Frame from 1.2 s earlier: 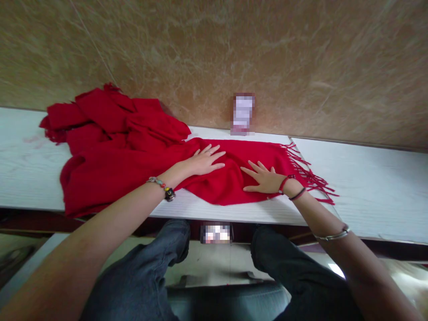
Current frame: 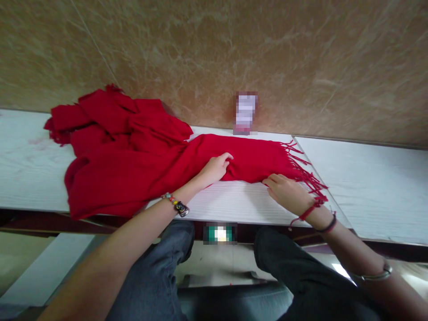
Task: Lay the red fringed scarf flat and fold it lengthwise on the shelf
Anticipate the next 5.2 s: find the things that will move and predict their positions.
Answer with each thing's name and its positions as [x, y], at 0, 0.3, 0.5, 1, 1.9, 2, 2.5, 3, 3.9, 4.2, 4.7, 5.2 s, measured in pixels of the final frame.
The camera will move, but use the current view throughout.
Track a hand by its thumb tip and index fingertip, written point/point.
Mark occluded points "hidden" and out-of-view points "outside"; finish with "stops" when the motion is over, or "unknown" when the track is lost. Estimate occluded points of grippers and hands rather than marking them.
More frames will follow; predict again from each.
red fringed scarf: [186, 165] [186, 166] [182, 168] [184, 168] [185, 168] [187, 168] [185, 171] [188, 171] [186, 172] [194, 169] stops
left hand: [228, 163]/[233, 161] [233, 157]/[239, 164] [240, 173]/[240, 169] [241, 172]/[235, 155] [246, 174]/[241, 156] [256, 158]/[248, 146] unknown
right hand: [268, 186]/[264, 186] [300, 192]/[294, 200] [309, 184]/[298, 188] [267, 164]/[268, 154] [281, 161]/[280, 153] [288, 153]/[283, 150] [294, 153]/[292, 152] [299, 153]/[297, 155] [297, 145]/[290, 143] [298, 147]/[295, 146] [292, 148]/[290, 145] [265, 149]/[263, 140]

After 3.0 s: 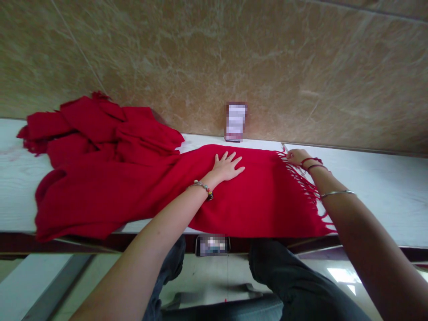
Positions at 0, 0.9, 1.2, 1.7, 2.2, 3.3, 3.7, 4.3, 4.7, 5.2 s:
right hand: [289, 160]/[287, 162] [287, 152]/[280, 150] [288, 155]/[285, 153] [282, 155]/[280, 152] [256, 156]/[255, 148] [307, 164]/[308, 158] [290, 192]/[281, 182] [301, 200]/[291, 187] [323, 194]/[319, 179] [346, 197]/[342, 196]

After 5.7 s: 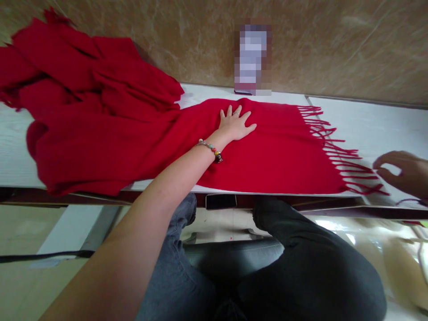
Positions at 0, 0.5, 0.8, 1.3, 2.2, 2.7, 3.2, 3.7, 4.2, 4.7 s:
right hand: [377, 169]/[374, 167] [385, 176]/[384, 174] [334, 172]/[336, 175] [330, 146]/[325, 149] [351, 131]/[346, 136] [354, 126]/[345, 126] [349, 126]/[338, 128] [332, 125]/[326, 128] [334, 128]/[329, 130] [259, 130]/[259, 118]

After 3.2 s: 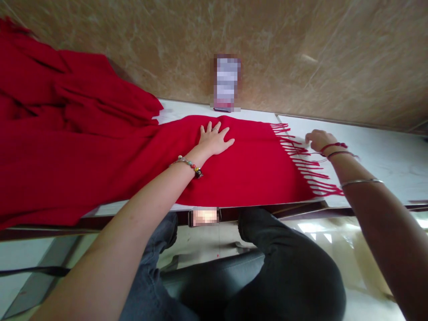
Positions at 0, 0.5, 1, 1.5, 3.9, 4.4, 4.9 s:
red fringed scarf: [157, 155] [160, 155] [161, 156] [163, 156] [178, 162] [180, 168] [179, 170]
right hand: [311, 142]/[303, 143] [299, 141]/[295, 143] [301, 143]/[297, 144] [238, 146]/[238, 134] unknown

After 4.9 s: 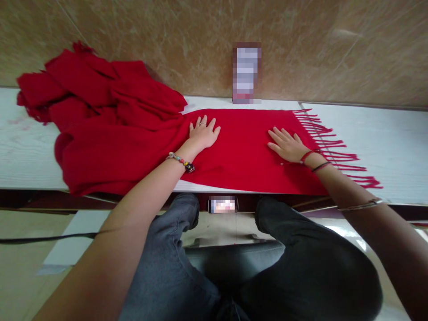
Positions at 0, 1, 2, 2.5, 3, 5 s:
red fringed scarf: [201, 159] [190, 148] [201, 150] [203, 151] [201, 153] [214, 152]
left hand: [219, 127]/[213, 119] [229, 162]/[227, 146] [221, 153]/[218, 139] [223, 150]/[219, 136] [210, 131]/[208, 126] [237, 120]/[234, 111]

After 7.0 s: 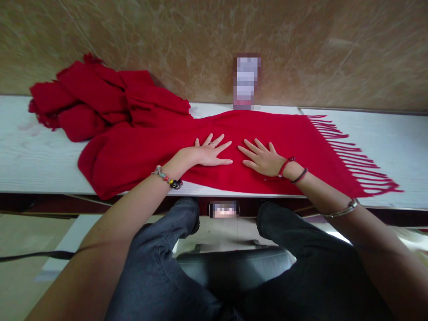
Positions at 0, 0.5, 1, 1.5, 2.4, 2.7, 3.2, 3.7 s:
right hand: [242, 163]/[237, 147] [243, 161]/[241, 144] [253, 150]/[252, 135] [261, 151]/[256, 139] [240, 131]/[238, 121] [262, 130]/[259, 123] [308, 125]/[308, 119] [254, 146]/[250, 135]

